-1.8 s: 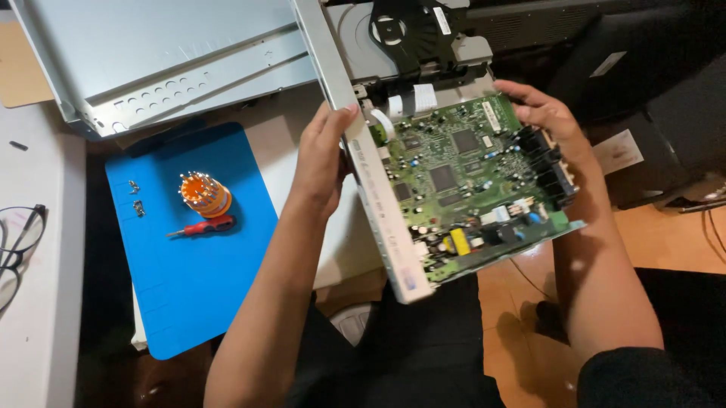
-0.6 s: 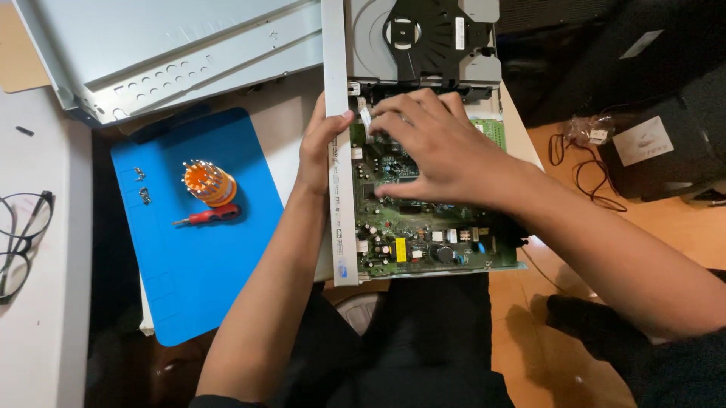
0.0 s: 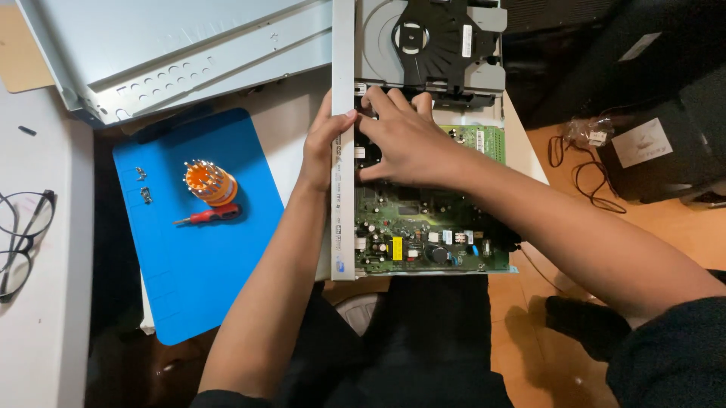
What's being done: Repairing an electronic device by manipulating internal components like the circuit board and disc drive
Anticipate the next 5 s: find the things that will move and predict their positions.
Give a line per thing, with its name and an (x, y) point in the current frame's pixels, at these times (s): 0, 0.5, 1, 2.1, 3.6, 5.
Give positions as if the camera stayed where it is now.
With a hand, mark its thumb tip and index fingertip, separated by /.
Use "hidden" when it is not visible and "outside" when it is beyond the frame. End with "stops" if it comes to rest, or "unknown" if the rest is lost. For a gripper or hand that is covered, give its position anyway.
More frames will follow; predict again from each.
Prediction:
open DVD player chassis with circuit board and disc drive: (422, 111) (404, 97) (411, 99) (451, 154) (434, 171) (424, 168)
left hand: (350, 112)/(346, 75) (331, 105)/(325, 86) (337, 107)/(330, 88) (392, 129)/(386, 97) (394, 115)/(396, 89) (332, 125)/(343, 108)
right hand: (361, 176)/(366, 134) (354, 164)/(347, 120) (359, 164)/(351, 131) (517, 131)/(552, 105) (509, 216)/(536, 196) (376, 278)/(364, 261)

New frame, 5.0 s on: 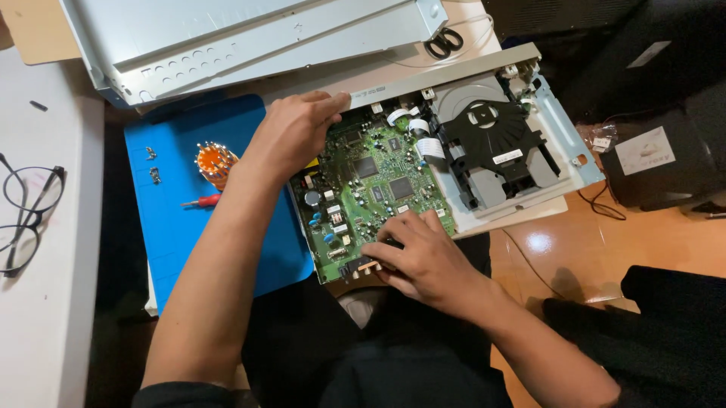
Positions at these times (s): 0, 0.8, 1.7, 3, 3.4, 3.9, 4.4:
open DVD player chassis with circuit board and disc drive: (431, 161) (433, 160) (430, 154) (421, 151) (418, 151) (412, 145) (408, 143)
left hand: (341, 114)/(352, 97) (338, 124)/(348, 104) (323, 262)/(311, 239) (322, 270)/(305, 221) (292, 166)/(281, 141) (287, 159)/(284, 145) (286, 159)/(285, 147)
right hand: (378, 268)/(367, 251) (388, 266)/(374, 250) (374, 249)/(359, 230) (343, 259)/(351, 232) (313, 157)/(304, 136) (310, 152)/(303, 134) (310, 151)/(303, 135)

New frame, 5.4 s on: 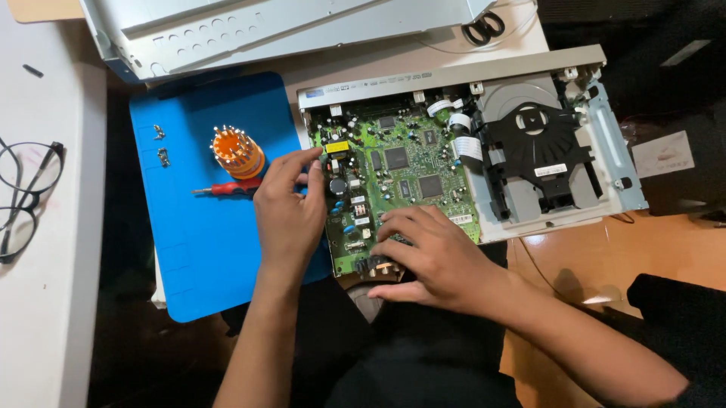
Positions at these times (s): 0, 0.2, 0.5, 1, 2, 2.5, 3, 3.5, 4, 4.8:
left hand: (313, 164)/(322, 149) (341, 149)/(334, 137) (361, 162)/(327, 122) (355, 147)/(326, 133) (333, 120)/(328, 124) (325, 120)/(328, 124) (325, 124)/(326, 118) (399, 140)/(380, 128) (371, 146)/(371, 146) (386, 139)/(371, 121)
right hand: (369, 291)/(378, 253) (391, 228)/(389, 202) (407, 101)/(403, 80) (394, 101)/(397, 83) (395, 103)/(395, 81) (395, 101)/(393, 84) (399, 106)/(386, 71) (412, 101)/(400, 68) (425, 90)/(399, 70) (429, 88)/(398, 68)

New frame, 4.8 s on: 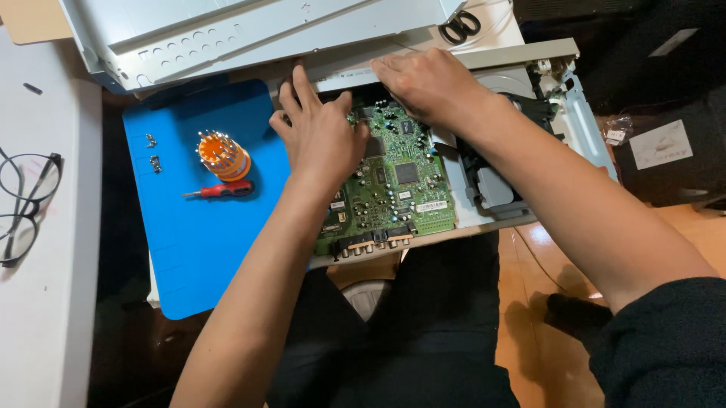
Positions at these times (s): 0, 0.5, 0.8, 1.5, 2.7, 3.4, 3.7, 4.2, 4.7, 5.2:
red-handled screwdriver: (220, 190) (220, 190) (220, 190) (220, 190) (272, 186) (330, 106) (338, 105) (341, 105) (334, 106) (365, 247)
left hand: (362, 126)/(348, 110) (364, 129)/(357, 113) (365, 135)/(358, 109) (344, 131)/(355, 101) (287, 185)/(277, 208) (334, 113)/(327, 126) (338, 106)/(329, 112) (327, 119)/(333, 114) (335, 114)/(327, 110) (387, 281)/(357, 244)
right hand: (404, 78)/(374, 59) (398, 79)/(374, 61) (400, 79)/(374, 61) (386, 87)/(377, 65) (391, 87)/(372, 68) (390, 86)/(374, 67) (392, 86)/(376, 67) (391, 87)/(374, 67) (402, 102)/(391, 62) (432, 79)/(421, 55)

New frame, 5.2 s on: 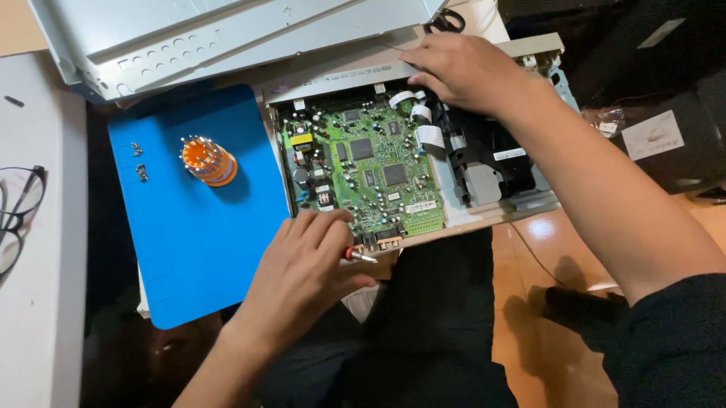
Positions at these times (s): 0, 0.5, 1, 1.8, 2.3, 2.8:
red-handled screwdriver: (351, 253) (323, 254) (314, 238) (299, 240) (293, 249) (296, 254)
left hand: (372, 287)/(341, 251) (348, 258)/(349, 224) (355, 230)/(317, 237) (358, 237)/(305, 241) (354, 238)/(304, 248) (358, 241)/(308, 251)
right hand: (414, 81)/(402, 57) (415, 92)/(431, 94) (412, 87)/(426, 80) (406, 91)/(397, 76) (402, 91)/(413, 87) (413, 93)/(397, 76)

